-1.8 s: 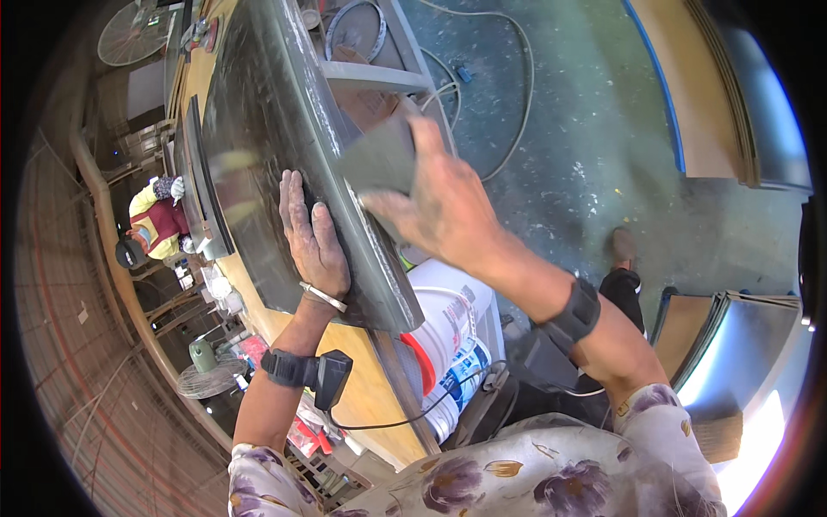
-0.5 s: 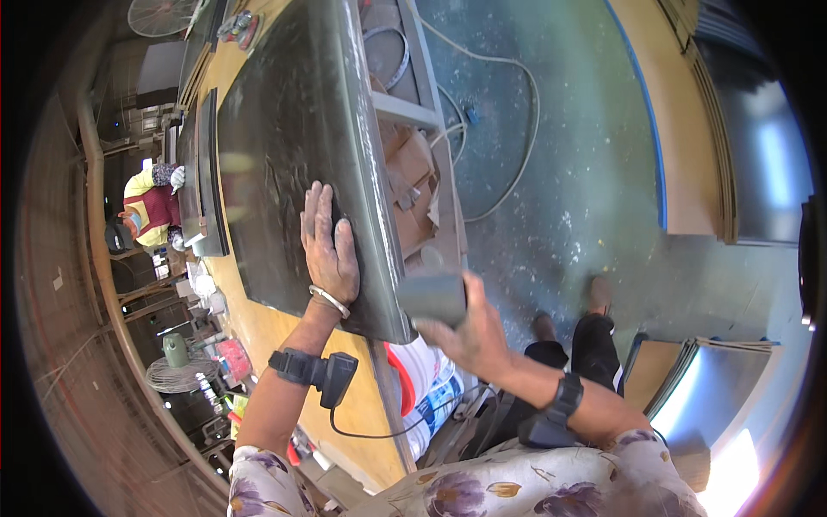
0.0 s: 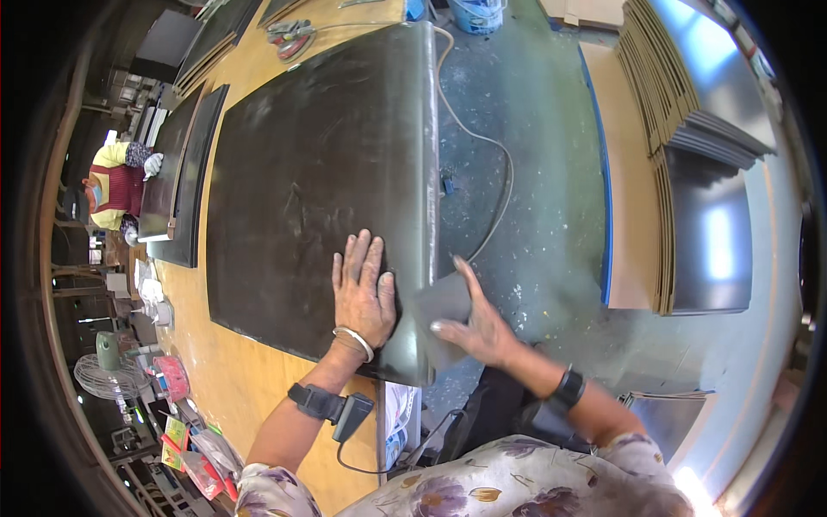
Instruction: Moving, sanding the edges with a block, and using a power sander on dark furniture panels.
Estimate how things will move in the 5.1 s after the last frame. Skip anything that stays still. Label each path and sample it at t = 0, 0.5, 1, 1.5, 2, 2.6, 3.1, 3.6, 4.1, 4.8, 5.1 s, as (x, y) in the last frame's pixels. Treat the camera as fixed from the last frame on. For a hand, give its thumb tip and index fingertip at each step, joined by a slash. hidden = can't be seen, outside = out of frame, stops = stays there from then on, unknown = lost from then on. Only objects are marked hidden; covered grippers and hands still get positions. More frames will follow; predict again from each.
gray sanding block: (442, 308) (429, 310) (421, 202) (429, 66) (420, 23) (412, 65) (410, 24) (439, 144) (430, 118) (428, 77) (429, 58)
left hand: (385, 277)/(376, 240) (367, 189)/(354, 156) (361, 195)/(349, 161) (371, 199)/(359, 162) (379, 211)/(364, 172) unknown
right hand: (432, 320)/(461, 245) (418, 330)/(447, 260) (407, 221)/(434, 141) (416, 100)/(440, 45) (414, 44)/(433, 6) (408, 87)/(438, 40) (404, 37)/(415, 7) (421, 168)/(442, 92) (418, 136)/(434, 68) (415, 91)/(447, 46) (415, 78)/(448, 39)

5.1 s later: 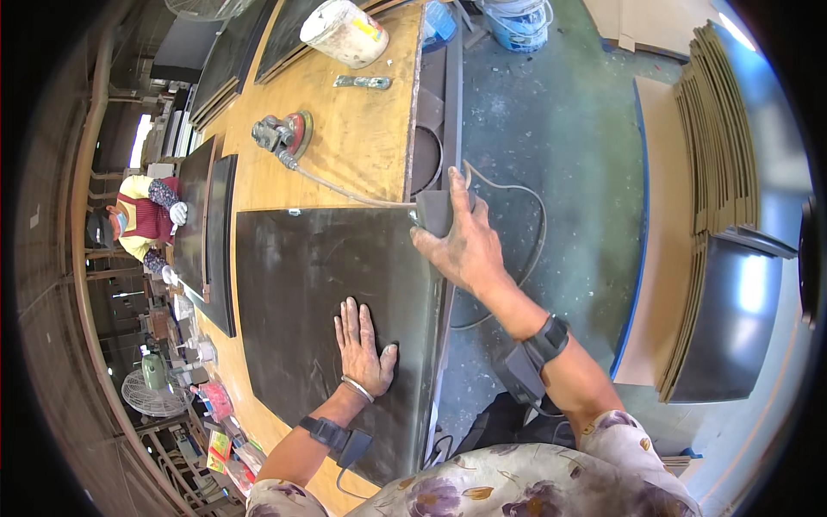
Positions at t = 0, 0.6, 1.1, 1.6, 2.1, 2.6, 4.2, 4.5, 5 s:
gray sanding block: (435, 212) (436, 254) (428, 212) (435, 318) (437, 323) (434, 347) (440, 396) (443, 315) (445, 338)
right hand: (417, 247)/(463, 175) (416, 277)/(456, 201) (414, 252)/(453, 176) (414, 334)/(453, 263) (420, 339)/(452, 274) (418, 367)/(454, 311) (425, 401)/(464, 368) (427, 342)/(467, 305) (432, 355)/(473, 320)

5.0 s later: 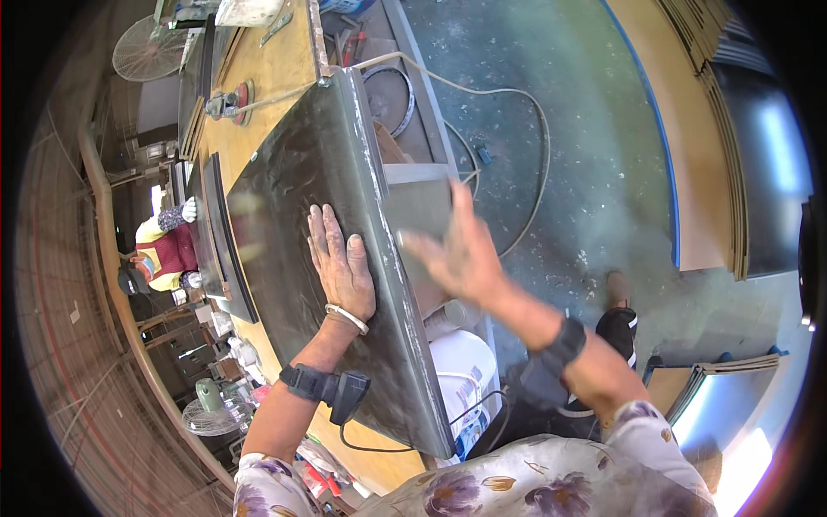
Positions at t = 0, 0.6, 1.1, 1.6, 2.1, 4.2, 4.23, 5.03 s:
gray sanding block: (419, 211) (430, 293) (428, 283) (404, 318) (407, 270) (383, 143) (380, 172) (376, 107)
right hand: (410, 237)/(448, 180) (415, 314)/(450, 255) (412, 295)/(443, 230) (410, 339)/(415, 282) (408, 289)/(420, 227) (367, 160)/(393, 114) (369, 193)/(393, 145) (360, 143)/(371, 98)

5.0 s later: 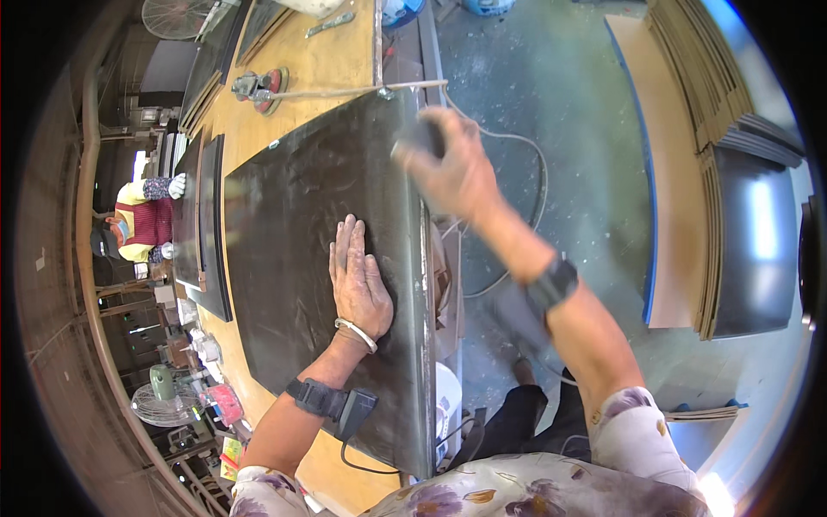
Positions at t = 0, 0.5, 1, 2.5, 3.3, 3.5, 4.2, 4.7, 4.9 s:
gray sanding block: (421, 140) (511, 324) (478, 398) (544, 391) (426, 304) (416, 449) (406, 258) (401, 230) (393, 452)
left hand: (360, 260)/(352, 223) (358, 251)/(351, 221) (479, 398)/(459, 369) (411, 335)/(380, 291) (382, 382)/(364, 349) (375, 348)/(357, 309) (362, 325)/(342, 297) (361, 331)/(344, 305) (341, 340)/(334, 315)
right hand: (399, 171)/(417, 129) (554, 280)/(487, 255) (493, 394)/(496, 352) (528, 409)/(547, 352) (401, 341)/(434, 294) (395, 452)/(410, 424) (377, 296)/(403, 250) (377, 269)/(400, 227) (385, 449)/(377, 425)

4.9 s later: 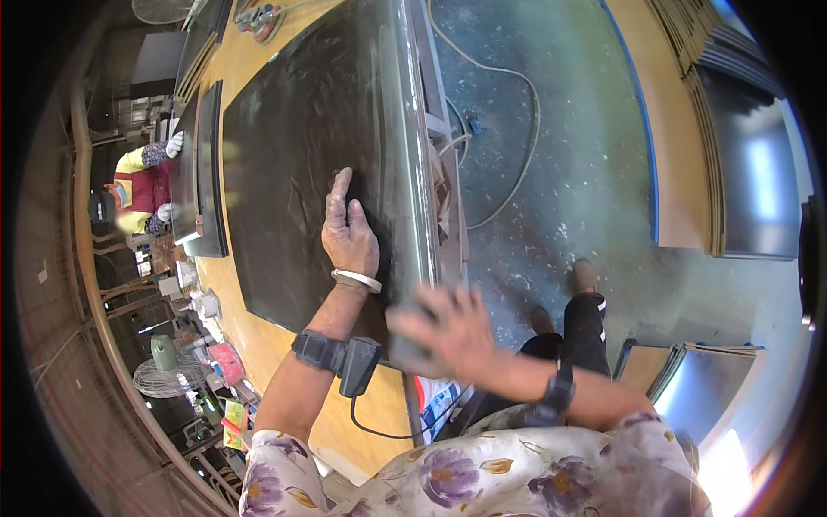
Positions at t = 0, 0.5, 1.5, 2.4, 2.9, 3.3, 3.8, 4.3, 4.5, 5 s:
gray sanding block: (413, 333) (433, 286) (437, 354) (417, 284) (409, 102) outside outside outside (414, 39) outside
left hand: (357, 203)/(350, 171) (376, 253)/(367, 220) (374, 232)/(366, 200) (366, 166)/(344, 137) (365, 146)/(345, 120) unknown
right hand: (404, 335)/(396, 290) (411, 291)/(424, 241) (412, 356)/(423, 320) (411, 286)/(408, 235) (396, 119)/(396, 69) (403, 18)/outside outside (396, 9)/outside (400, 46)/(412, 3) (392, 21)/outside

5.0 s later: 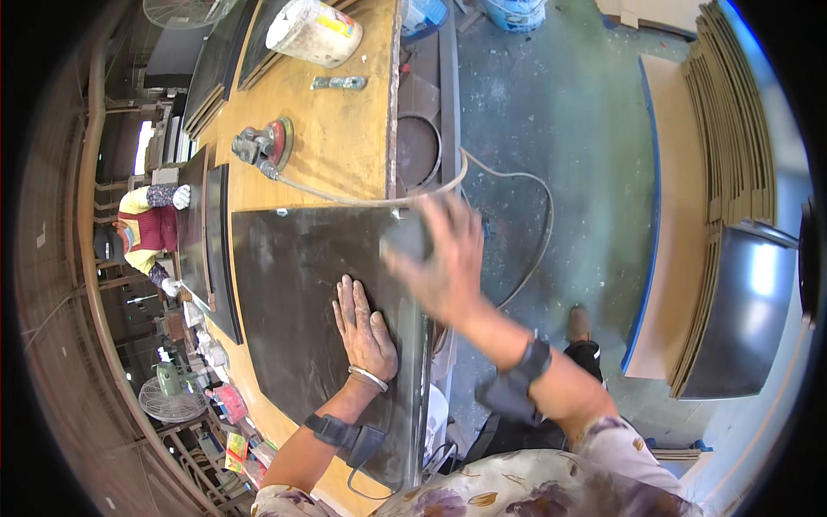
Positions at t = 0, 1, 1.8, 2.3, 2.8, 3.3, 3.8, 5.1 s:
gray sanding block: (407, 238) (451, 168) (650, 335) (660, 245) (232, 363) (301, 508) (270, 431) (235, 510)
dark furniture panel with rounded edge: (331, 321) (331, 321) (351, 303) (335, 329) (323, 344) (311, 347) (311, 343) (281, 338)
left hand: (373, 316)/(352, 283) (369, 309)/(351, 276) (436, 347)/(442, 333) (359, 432)/(353, 411) (322, 474)/(312, 440) (321, 474)/(305, 437) (314, 466)/(302, 435) (250, 425)/(247, 410)
right hand: (386, 274)/(409, 215) (435, 198)/(461, 159) (636, 347)/(656, 310) (633, 249)/(638, 205) (342, 386)/(89, 267) (340, 497)/(244, 495) (317, 433)/(210, 417) (279, 500)/(186, 495)

